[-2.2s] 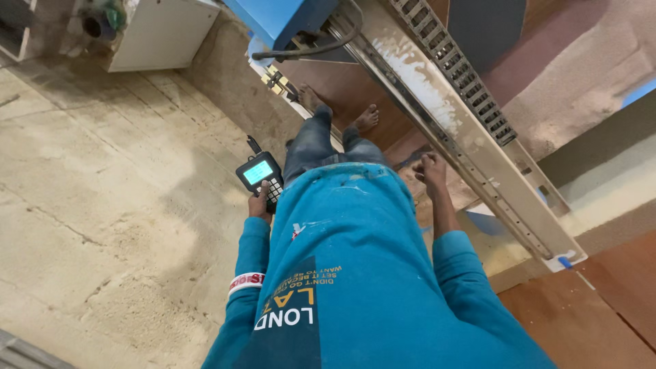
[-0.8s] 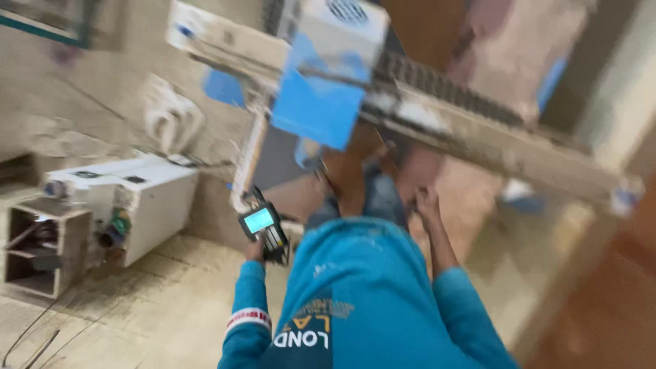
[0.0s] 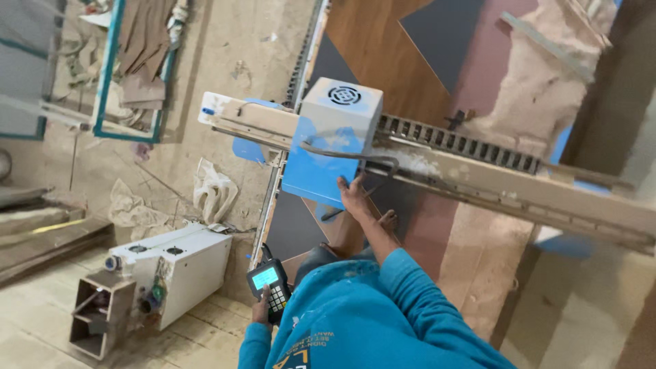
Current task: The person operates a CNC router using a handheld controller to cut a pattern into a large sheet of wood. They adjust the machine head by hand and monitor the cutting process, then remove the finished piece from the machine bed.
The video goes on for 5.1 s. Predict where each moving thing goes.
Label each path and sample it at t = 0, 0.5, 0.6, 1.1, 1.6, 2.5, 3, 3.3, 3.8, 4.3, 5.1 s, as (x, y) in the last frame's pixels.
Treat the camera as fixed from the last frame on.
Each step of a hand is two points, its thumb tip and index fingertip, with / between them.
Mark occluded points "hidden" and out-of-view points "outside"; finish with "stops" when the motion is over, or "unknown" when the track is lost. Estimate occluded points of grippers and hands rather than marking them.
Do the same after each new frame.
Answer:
black handheld CNC controller: (270, 286) (283, 264) (285, 264) (297, 240) (302, 170) (330, 170) (352, 114) (337, 129) (356, 102) (354, 100) (374, 71)
blue CNC spindle head: (331, 146) (358, 132) (364, 130) (422, 128) (467, 108) (491, 45) (564, 14) (575, 19) (577, 10) outside outside
left hand: (267, 275)/(278, 281) (286, 254)/(288, 261) (288, 254)/(292, 262) (305, 228)/(298, 244) (301, 162)/(306, 170) (339, 160)/(327, 173) (356, 105)/(347, 118) (346, 114)/(327, 134) (362, 89)/(347, 110) (360, 85)/(346, 113) (377, 60)/(369, 80)
right hand: (334, 171)/(363, 163) (380, 139)/(397, 132) (388, 137)/(409, 130) (445, 128)/(456, 124) (498, 111)/(500, 119) (539, 18)/(533, 28) (612, 22)/(588, 37) (634, 30)/(610, 46) (643, 13)/(616, 36) outside/(591, 11) outside

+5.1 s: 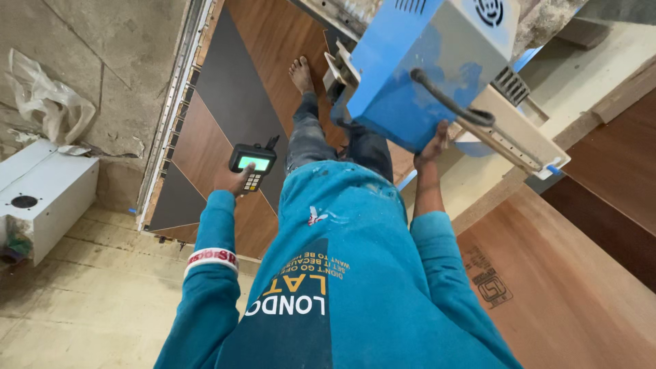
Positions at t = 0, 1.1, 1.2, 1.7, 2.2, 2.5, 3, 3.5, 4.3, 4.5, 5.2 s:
black handheld CNC controller: (251, 168) (266, 229) (267, 233) (275, 225) (279, 219) (281, 221) (281, 230) (264, 216) (247, 168) (245, 164) (229, 177)
blue CNC spindle head: (430, 67) (354, 58) (364, 57) (424, 37) (481, 32) (513, 30) (566, 34) (598, 39) (598, 39) (598, 39) hidden
left hand: (254, 165)/(246, 168) (279, 228)/(258, 228) (279, 230)/(260, 231) (287, 223)/(266, 227) (289, 217)/(270, 222) (292, 219)/(273, 223) (292, 228)/(276, 231) (266, 212)/(256, 210) (255, 180)/(252, 172) (256, 184)/(246, 170) (238, 199)/(220, 177)
right hand: (449, 118)/(438, 109) (381, 85)/(382, 74) (392, 83)/(394, 70) (453, 68)/(452, 57) (516, 63)/(500, 50) (550, 63)/(529, 49) (615, 63)/(590, 48) (560, 93)/(547, 92) (418, 160)/(417, 155) (408, 159)/(407, 154) (285, 187)/(283, 168)

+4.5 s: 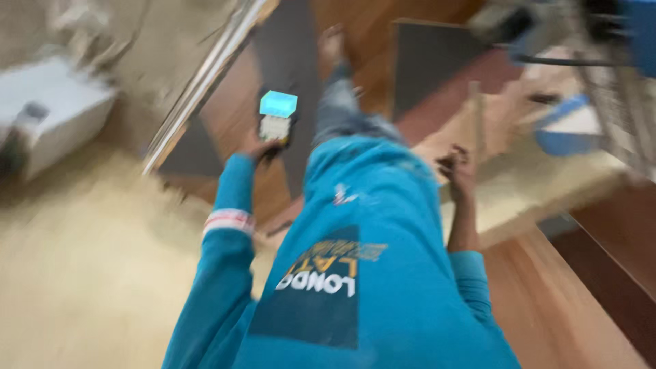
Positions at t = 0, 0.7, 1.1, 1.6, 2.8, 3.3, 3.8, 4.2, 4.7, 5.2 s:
black handheld CNC controller: (276, 116) (258, 121) (231, 131) (216, 159) (214, 162) (216, 165) (196, 170) (214, 164) stops
left hand: (283, 140)/(274, 125) (263, 148)/(249, 119) (222, 154)/(222, 130) (204, 181)/(202, 149) (201, 194)/(199, 162) (201, 190)/(202, 161) (176, 181)/(190, 162) (194, 194)/(196, 163) (203, 190)/(197, 155) (202, 189)/(197, 153)
right hand: (454, 150)/(453, 145) (315, 150)/(316, 130) (240, 157)/(247, 129) (216, 192)/(222, 163) (220, 190)/(227, 160) (221, 192)/(225, 167) (208, 193)/(217, 170) (219, 189)/(230, 160) (217, 192)/(220, 166) (216, 190)/(222, 166)

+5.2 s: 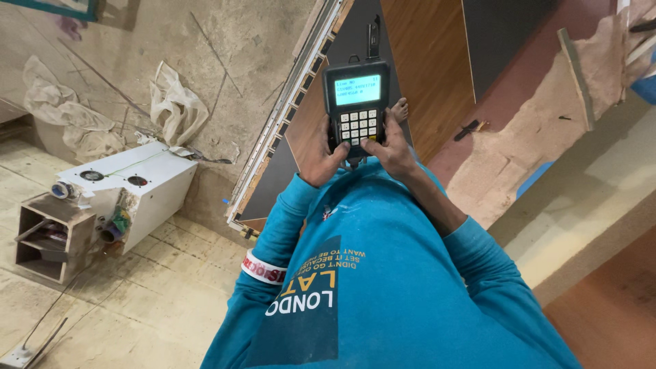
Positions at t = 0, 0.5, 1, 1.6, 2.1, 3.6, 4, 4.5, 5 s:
black handheld CNC controller: (358, 108) (359, 108) (360, 107) (361, 108) (361, 108) (359, 113) (358, 104) (356, 90) (356, 90)
left hand: (347, 146)/(336, 111) (348, 146)/(337, 111) (351, 137)/(341, 110) (355, 133)/(347, 111) (351, 133)/(345, 110) (346, 147)/(341, 116) (349, 138)/(332, 102) (345, 128)/(341, 94) (344, 130)/(340, 77)
right hand: (364, 141)/(367, 113) (365, 141)/(367, 114) (364, 140)/(367, 114) (366, 142)/(371, 111) (366, 143)/(371, 107) (375, 126)/(371, 110) (367, 130)/(368, 102) (367, 111)/(365, 91) (365, 107)/(363, 87)

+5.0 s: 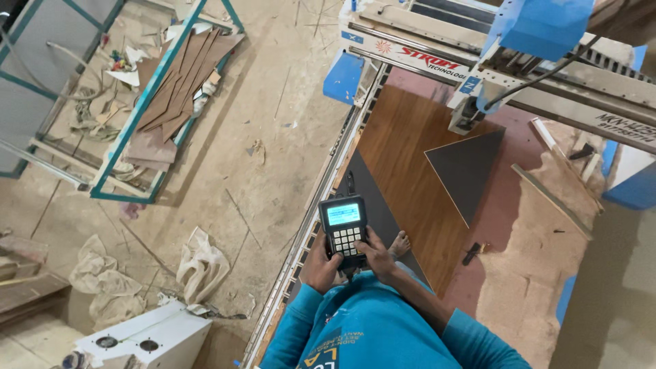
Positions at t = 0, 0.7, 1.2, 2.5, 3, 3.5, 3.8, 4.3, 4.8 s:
black handheld CNC controller: (345, 229) (344, 227) (344, 242) (303, 254) (295, 291) (287, 359) outside outside outside
left hand: (338, 259)/(331, 221) (339, 258)/(330, 224) (338, 256)/(335, 243) (314, 270)/(311, 261) (304, 305)/(298, 297) outside/(290, 364) outside outside outside
right hand: (356, 241)/(353, 227) (355, 243)/(352, 228) (359, 259)/(356, 244) (431, 281)/(431, 279) (426, 290)/(421, 282) outside outside outside outside

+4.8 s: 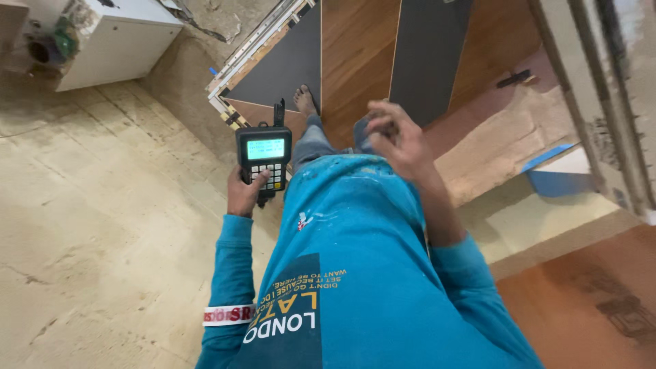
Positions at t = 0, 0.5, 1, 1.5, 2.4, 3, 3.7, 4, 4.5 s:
black handheld CNC controller: (265, 161) (261, 142) (266, 141) (260, 142) (304, 138) (332, 147) (347, 121) (353, 100) (407, 84)
left hand: (268, 172)/(261, 163) (260, 151)/(257, 144) (265, 149)/(262, 142) (259, 151)/(257, 146) (305, 146)/(299, 142) (336, 155)/(327, 150) (350, 128)/(345, 123) (357, 109)/(351, 102) (413, 92)/(405, 87)
right hand: (376, 140)/(375, 111) (407, 135)/(410, 131) (399, 131)/(402, 125) (391, 127)/(393, 125) (433, 123)/(433, 119) (455, 113)/(454, 109) (474, 99)/(471, 96) (486, 102)/(483, 100) (540, 92)/(535, 91)

